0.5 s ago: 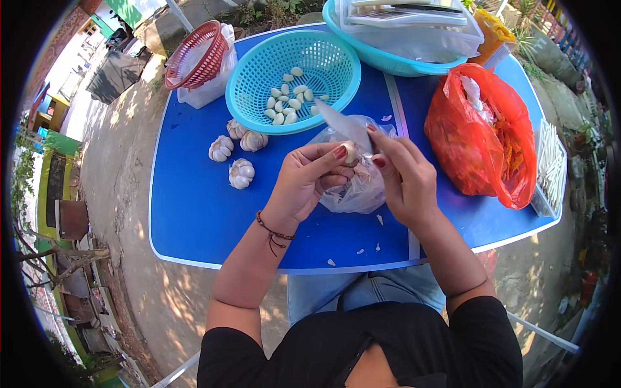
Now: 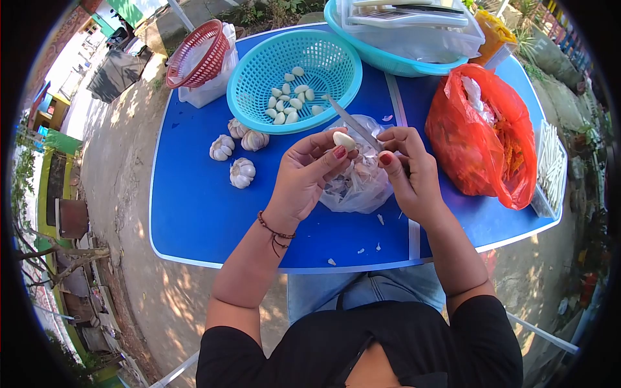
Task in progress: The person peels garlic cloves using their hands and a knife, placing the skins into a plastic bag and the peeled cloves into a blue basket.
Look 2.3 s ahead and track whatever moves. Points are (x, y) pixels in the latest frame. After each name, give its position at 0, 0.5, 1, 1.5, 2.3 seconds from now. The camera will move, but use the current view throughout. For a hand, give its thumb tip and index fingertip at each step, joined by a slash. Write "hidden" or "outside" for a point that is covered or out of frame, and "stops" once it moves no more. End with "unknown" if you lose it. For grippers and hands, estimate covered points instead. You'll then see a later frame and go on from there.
kitchen knife: (365, 133) (360, 148) (361, 143) (359, 146) (366, 140)
left hand: (337, 150)/(341, 132) (343, 160)/(344, 136) (344, 156)/(344, 137) (348, 161)/(346, 138) (343, 152)/(343, 132)
right hand: (383, 154)/(383, 135) (377, 166)/(362, 143) (382, 162)/(363, 145) (381, 161)/(359, 144) (387, 154)/(363, 138)

